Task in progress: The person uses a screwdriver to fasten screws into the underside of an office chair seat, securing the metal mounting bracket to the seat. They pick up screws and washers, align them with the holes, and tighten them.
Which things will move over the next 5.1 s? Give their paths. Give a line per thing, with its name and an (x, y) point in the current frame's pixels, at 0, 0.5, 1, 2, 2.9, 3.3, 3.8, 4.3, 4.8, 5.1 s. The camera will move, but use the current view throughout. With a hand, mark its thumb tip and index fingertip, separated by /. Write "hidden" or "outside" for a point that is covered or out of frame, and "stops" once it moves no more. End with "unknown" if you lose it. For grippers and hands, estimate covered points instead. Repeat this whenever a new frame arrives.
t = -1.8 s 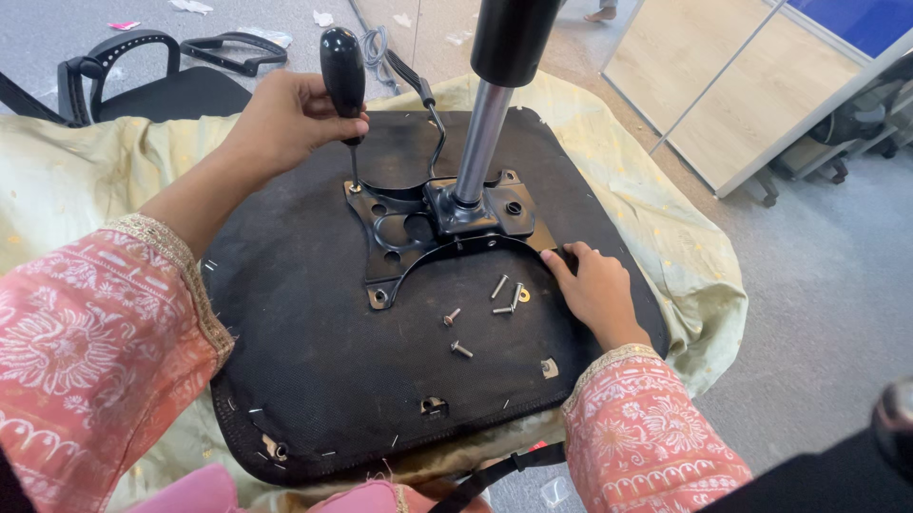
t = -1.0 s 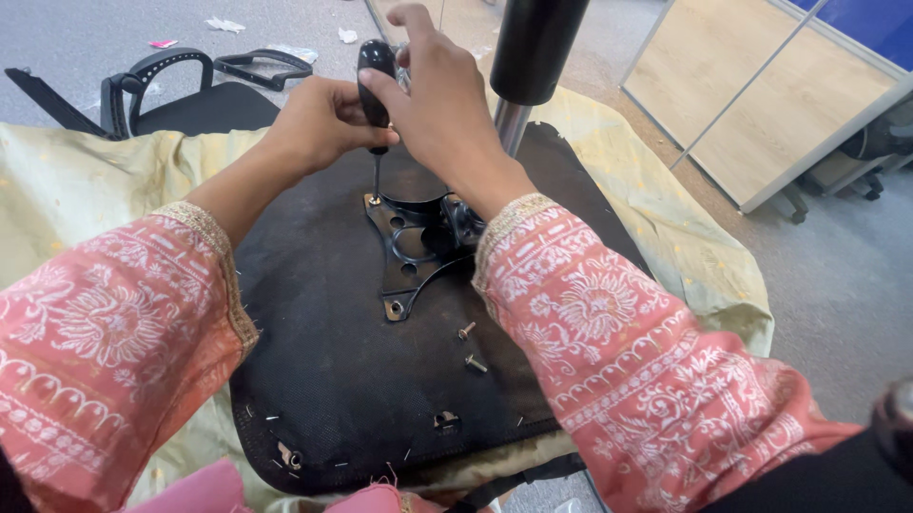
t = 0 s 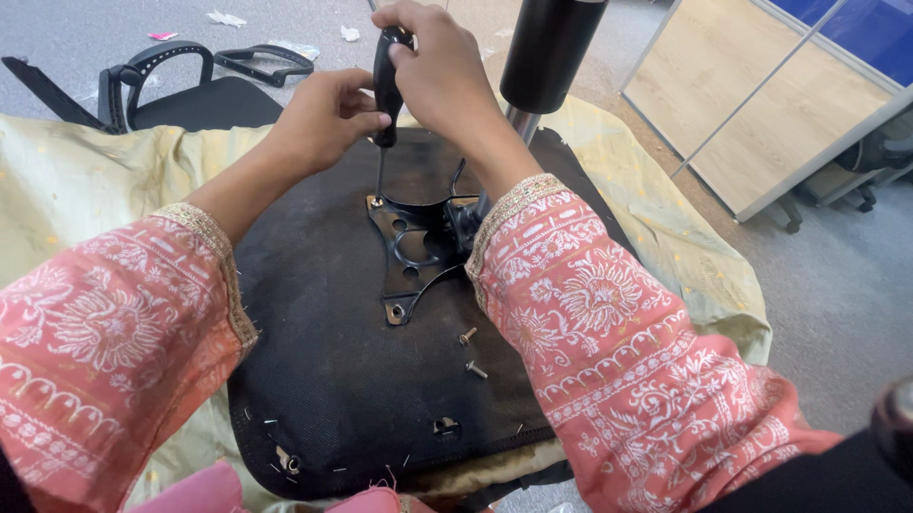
left hand: (387, 122)/(388, 90) (401, 134)/(378, 118) (386, 127)/(385, 99) (387, 135)/(382, 113) (391, 129)/(383, 112) (391, 131)/(394, 114) (395, 130)/(361, 121) (386, 131)/(380, 110) (392, 133)/(398, 110) (393, 139)/(382, 117)
right hand: (387, 45)/(384, 14) (355, 64)/(387, 40) (373, 47)/(391, 9) (360, 50)/(405, 38) (373, 45)/(421, 42) (393, 42)/(404, 3) (365, 52)/(390, 38) (367, 54)/(405, 36) (391, 53)/(402, 19) (369, 53)/(412, 37)

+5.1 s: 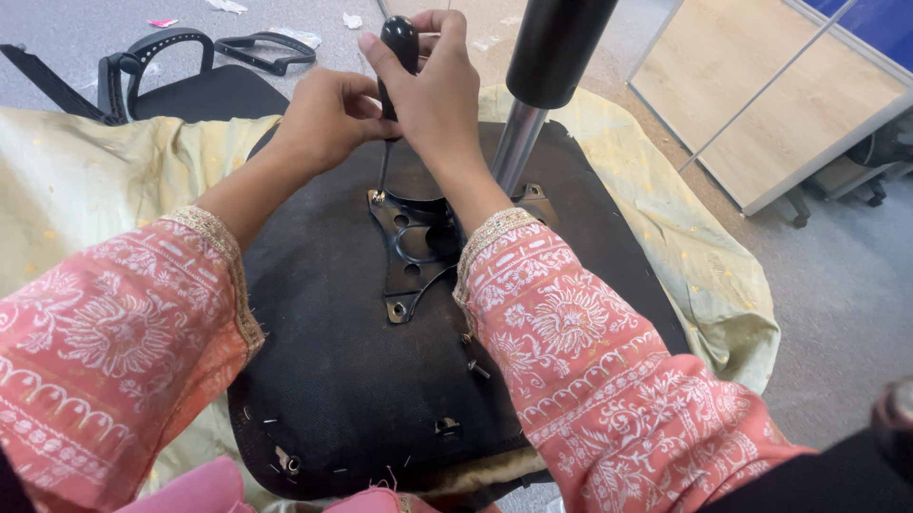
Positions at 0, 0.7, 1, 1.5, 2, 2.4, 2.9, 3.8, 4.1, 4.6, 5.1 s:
black-handled screwdriver: (391, 91) (384, 84) (384, 91) (385, 84) (379, 90) (383, 88) (379, 86) stops
left hand: (393, 132)/(382, 109) (384, 124)/(376, 97) (398, 131)/(374, 120) (386, 115)/(385, 89) (391, 126)/(371, 113) (389, 124)/(388, 107) (390, 125)/(387, 103) (388, 114)/(368, 92) (378, 108)/(374, 109) (386, 119)/(367, 115) (383, 105)/(382, 86)
right hand: (369, 43)/(413, 27) (395, 28)/(401, 1) (356, 57)/(383, 10) (377, 48)/(399, 12) (360, 46)/(384, 22) (370, 35)/(394, 13) (368, 42)/(408, 18) (381, 45)/(399, 15) (368, 43)/(389, 8) (352, 54)/(404, 23) (386, 38)/(410, 3)

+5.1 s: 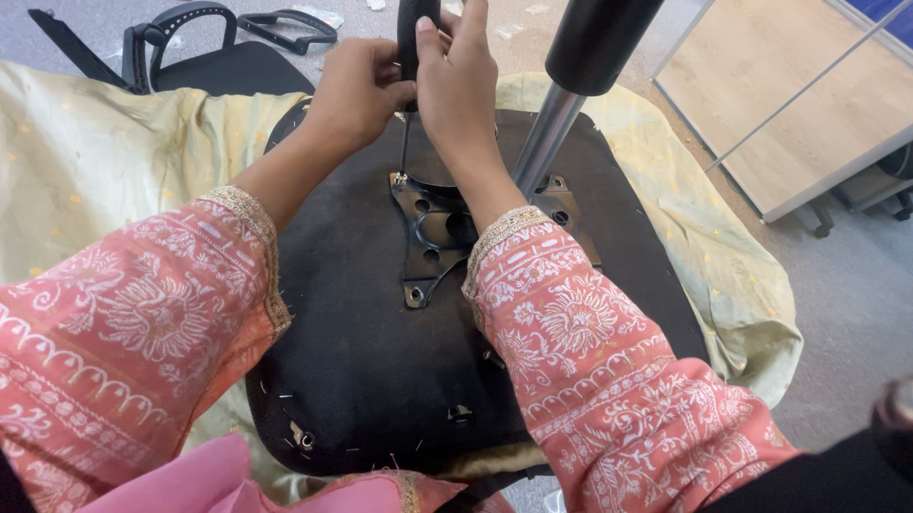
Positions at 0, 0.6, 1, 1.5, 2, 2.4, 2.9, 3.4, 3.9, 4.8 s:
left hand: (413, 88)/(413, 69) (405, 96)/(405, 78) (400, 88)/(390, 84) (409, 98)/(417, 82) (417, 88)/(419, 77) (419, 86)/(424, 74) (429, 92)/(431, 79) (430, 99)/(402, 89) (414, 90)/(419, 85) (415, 91)/(419, 83)
right hand: (422, 18)/outside (379, 18)/(417, 8) (414, 12)/(426, 29) (412, 20)/(423, 9) (407, 29)/(433, 14) (425, 10)/(423, 18) (418, 12)/(428, 8) (395, 20)/(425, 18) (420, 7)/(427, 9) (415, 0)/(423, 1)

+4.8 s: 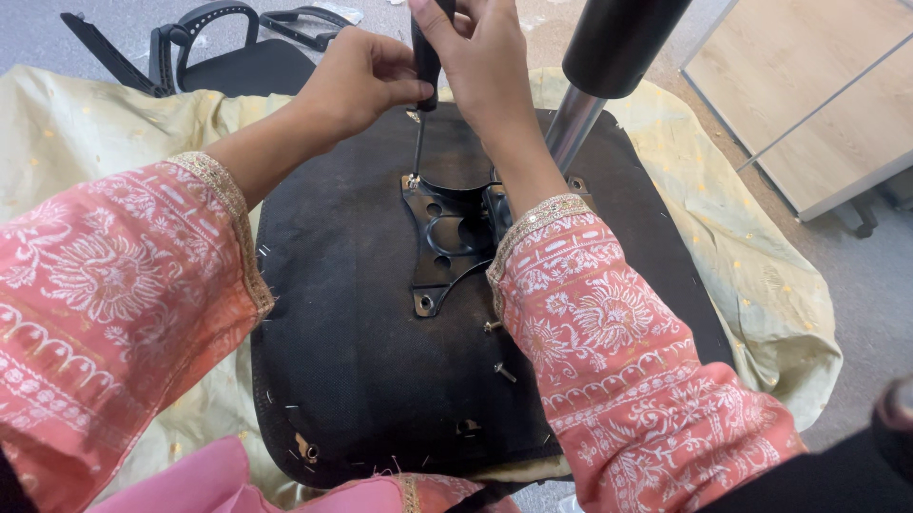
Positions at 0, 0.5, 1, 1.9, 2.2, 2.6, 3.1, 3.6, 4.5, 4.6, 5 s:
black-handled screwdriver: (428, 63) (426, 63) (423, 61) (427, 62) (425, 61) (438, 66) (456, 83) (467, 111) (530, 193) (546, 209) (635, 296)
silver screw: (414, 181) (414, 181) (414, 181) (414, 181) (414, 181) (414, 181) (413, 185) (415, 193) (317, 266) (312, 286) (346, 374)
left hand: (423, 93)/(428, 84) (430, 97)/(430, 85) (422, 91)/(408, 80) (430, 96)/(418, 81) (431, 89)/(433, 64) (430, 101)/(434, 76) (409, 177)/(419, 161) (418, 192)/(414, 189) (309, 263)/(318, 263) (301, 281)/(309, 282) (336, 373)/(346, 365)
right hand: outside (414, 6)/outside outside (407, 4)/outside outside (421, 9)/(446, 0) (434, 28)/(465, 13) (444, 67)/(477, 48) (514, 155)/(546, 136) (554, 178)/(579, 157) (646, 259)/(686, 249)

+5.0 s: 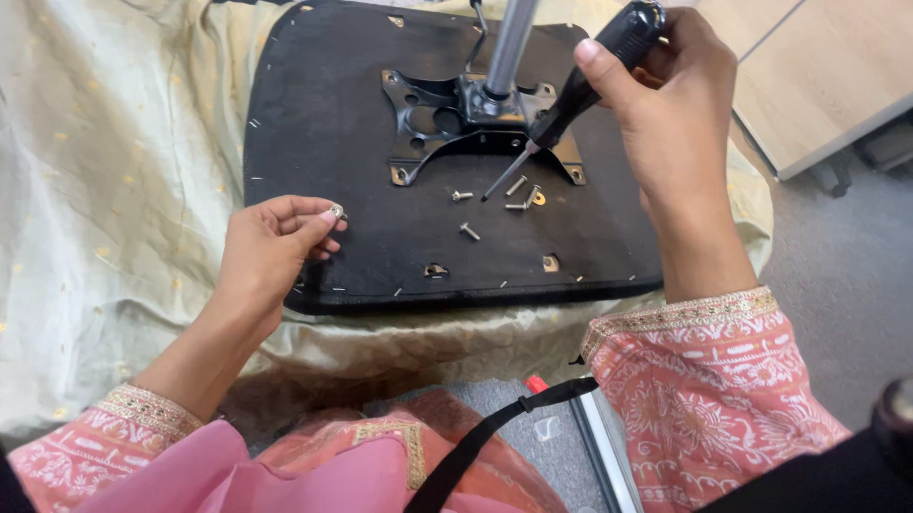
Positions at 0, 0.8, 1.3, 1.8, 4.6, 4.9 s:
black-handled screwdriver: (579, 94) (609, 134) (643, 146) (643, 148) (712, 135) (710, 134)
silver screw: (338, 214) (401, 248) (444, 221) (453, 211) stops
left hand: (329, 216)/(338, 214) (388, 247)/(390, 241) (432, 218)/(430, 212) (401, 232)/(399, 226) unknown
right hand: (586, 48)/(620, 44) (606, 111)/(645, 85) (632, 127)/(668, 103) (629, 129)/(660, 103) (710, 109)/(749, 96) (707, 110)/(746, 93)

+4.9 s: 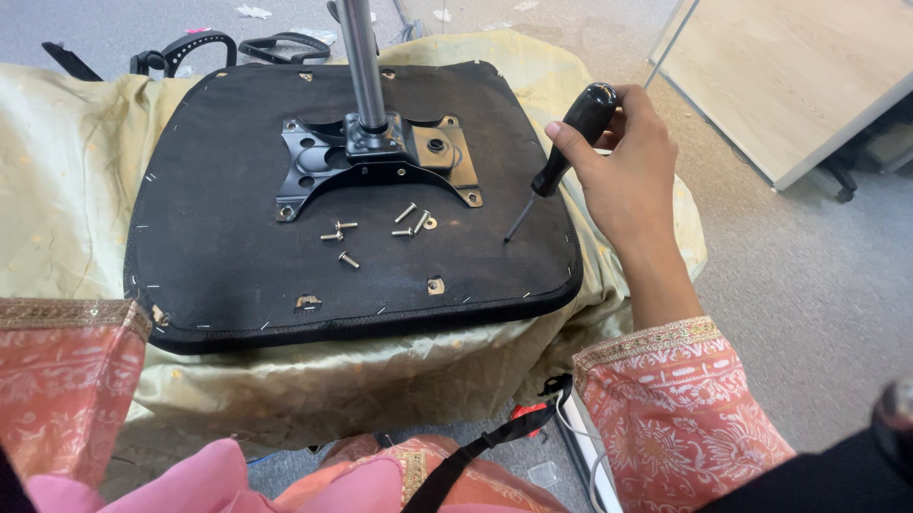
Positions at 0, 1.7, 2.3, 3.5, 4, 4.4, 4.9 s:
black-handled screwdriver: (565, 151) (524, 154) (526, 156) (258, 69) (272, 61) (243, 69) (279, 37)
left hand: outside/(254, 8) outside outside (180, 189)/(201, 146) (145, 216)/(166, 174) (175, 187)/(206, 159) (240, 116)/(259, 96)
right hand: (551, 129)/(592, 110) (494, 137)/(529, 103) (502, 135)/(541, 102) (226, 52)/(254, 5) (241, 48)/(282, 6) (204, 50)/(241, 7) (252, 14)/outside

